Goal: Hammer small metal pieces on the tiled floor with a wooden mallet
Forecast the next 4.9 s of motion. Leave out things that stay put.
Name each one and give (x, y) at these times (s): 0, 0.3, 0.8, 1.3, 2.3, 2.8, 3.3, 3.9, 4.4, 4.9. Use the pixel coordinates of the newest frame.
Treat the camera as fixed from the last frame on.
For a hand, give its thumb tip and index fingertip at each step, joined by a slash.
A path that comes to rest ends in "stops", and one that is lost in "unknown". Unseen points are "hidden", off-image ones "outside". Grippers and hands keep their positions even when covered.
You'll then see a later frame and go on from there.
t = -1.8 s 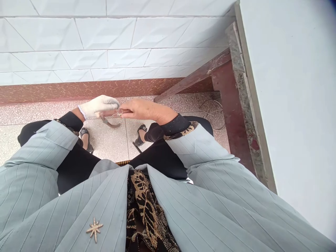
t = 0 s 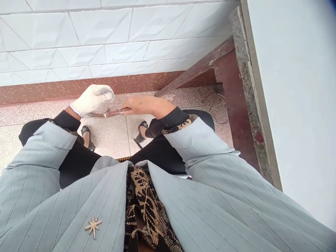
wooden stick wrapped with wire: (135, 107) (130, 107) (140, 105) (130, 103) (130, 107) (140, 97) (131, 105) (140, 108) (133, 84) (139, 109)
small coil of silver wire: (109, 95) (109, 96) (115, 109) (112, 104) (111, 99) (119, 112) (116, 108) (112, 103) (120, 110) (116, 107)
left hand: (109, 97)/(111, 100) (109, 98)/(109, 101) (117, 112)/(115, 116) (116, 107)/(115, 110) (112, 99)/(112, 103) (123, 114)/(120, 118) (117, 108)/(116, 112) (118, 102)/(113, 108) (123, 108)/(121, 113) (117, 106)/(113, 111)
right hand: (125, 114)/(128, 116) (121, 111)/(125, 112) (129, 109)/(131, 110) (121, 106)/(128, 108) (122, 111)/(126, 113) (127, 100)/(131, 102) (123, 107)/(130, 108) (129, 115)/(132, 116) (124, 87)/(128, 95) (128, 114)/(132, 115)

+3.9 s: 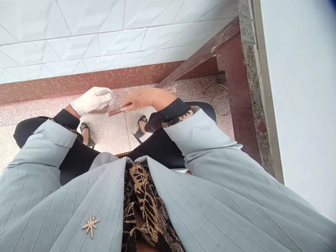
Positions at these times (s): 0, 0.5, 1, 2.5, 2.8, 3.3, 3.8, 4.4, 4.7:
wooden stick wrapped with wire: (138, 103) (129, 77) (137, 103) (137, 107) (135, 102) (143, 97) (136, 104) (143, 102) (136, 107)
small coil of silver wire: (109, 98) (117, 105) (112, 102) (114, 107) (114, 106) (115, 106) (112, 103) stops
short curved twig: (100, 111) hidden hidden (102, 121) (103, 121) (114, 119) (107, 122) (114, 116) (113, 118)
left hand: (114, 97)/(110, 103) (120, 104)/(118, 109) (114, 101)/(110, 107) (116, 108)/(114, 111) (120, 111)/(117, 112) (119, 107)/(115, 112) (118, 102)/(112, 106) (118, 104)/(114, 109) (118, 101)/(112, 106)
right hand: (127, 110)/(130, 111) (120, 81)/(124, 89) (125, 110)/(130, 110) (128, 114)/(135, 115) (125, 109)/(130, 109) (133, 103)/(135, 104) (128, 109)/(132, 111) (131, 110)/(134, 112) (128, 116)/(133, 117)

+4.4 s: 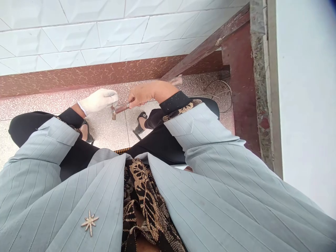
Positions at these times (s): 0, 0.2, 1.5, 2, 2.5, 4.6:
wooden stick wrapped with wire: (143, 98) (136, 103) (132, 101) (130, 83) (129, 95) (130, 74)
small coil of silver wire: (114, 99) (112, 97) (112, 97) (117, 105) hidden hidden
left hand: (118, 99)/(113, 105) (118, 96)/(111, 102) (116, 97)/(111, 102) (121, 105)/(116, 111) (119, 96)/(116, 103) unknown
right hand: (131, 106)/(134, 108) (127, 112)/(133, 113) (122, 107)/(132, 107) (119, 82)/(125, 89) (118, 101)/(127, 103) (121, 76)/(127, 84)

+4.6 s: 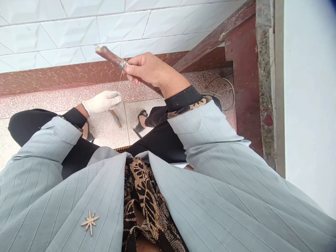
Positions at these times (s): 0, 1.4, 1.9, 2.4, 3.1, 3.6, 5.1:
wooden stick wrapped with wire: (131, 71) (137, 103) (130, 74) (135, 93) (144, 80) (131, 69) (136, 104)
small coil of silver wire: hidden (115, 98) (117, 100) (114, 95) (109, 87) (111, 92) (113, 90)
right hand: (121, 74)/(127, 82) (128, 110)/(134, 109) (121, 73)/(125, 82) (125, 102)/(135, 101) (129, 88)/(133, 90) (120, 70)/(129, 77) (125, 113)/(137, 109)

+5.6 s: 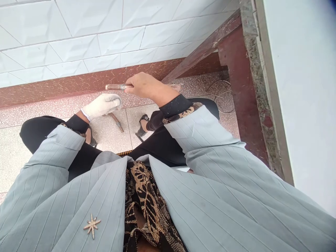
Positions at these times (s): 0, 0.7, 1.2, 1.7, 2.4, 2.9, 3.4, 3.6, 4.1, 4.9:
wooden stick wrapped with wire: (141, 87) (133, 72) (136, 104) (131, 80) (131, 93) (140, 97) (129, 76) (136, 79) (132, 92) (133, 103)
small coil of silver wire: (117, 102) (115, 100) (111, 98) (116, 101) (113, 100) (115, 104) (115, 99) (118, 104) (116, 102) (113, 98)
left hand: (118, 103)/(117, 108) (119, 100)/(116, 105) (112, 100)/(110, 103) (119, 101)/(117, 106) (117, 97)/(115, 103) (118, 105)/(115, 109) (120, 98)/(117, 105) (120, 105)/(118, 111) (115, 96)/(113, 100) (115, 98)/(114, 102)
right hand: (126, 91)/(130, 94) (122, 71)/(127, 79) (127, 109)/(134, 110) (121, 80)/(127, 86) (120, 95)/(128, 99) (127, 103)/(131, 105) (118, 71)/(125, 82) (126, 78)/(131, 83) (120, 100)/(131, 100) (123, 105)/(133, 106)

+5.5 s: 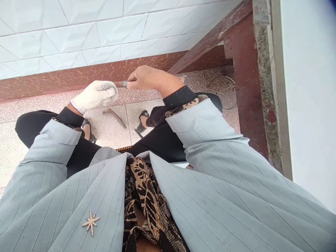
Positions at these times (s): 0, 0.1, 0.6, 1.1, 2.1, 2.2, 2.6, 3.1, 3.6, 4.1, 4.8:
wooden stick wrapped with wire: (143, 83) (145, 88) (133, 95) (143, 92) (136, 101) (130, 87) (140, 80) (132, 68) (145, 99) (137, 64) (131, 70)
small coil of silver wire: (112, 92) (112, 92) (112, 94) (113, 95) (114, 95) (113, 95) (115, 95) (114, 92) (116, 100) (119, 99) (113, 91)
right hand: (127, 88)/(133, 89) (128, 95)/(134, 96) (122, 101)/(133, 100) (128, 96)/(134, 96) (125, 109)/(134, 107) (118, 91)/(127, 93) (127, 84)/(132, 87) (117, 65)/(127, 74) (131, 109)/(138, 106) (121, 60)/(130, 69) (120, 72)/(125, 81)

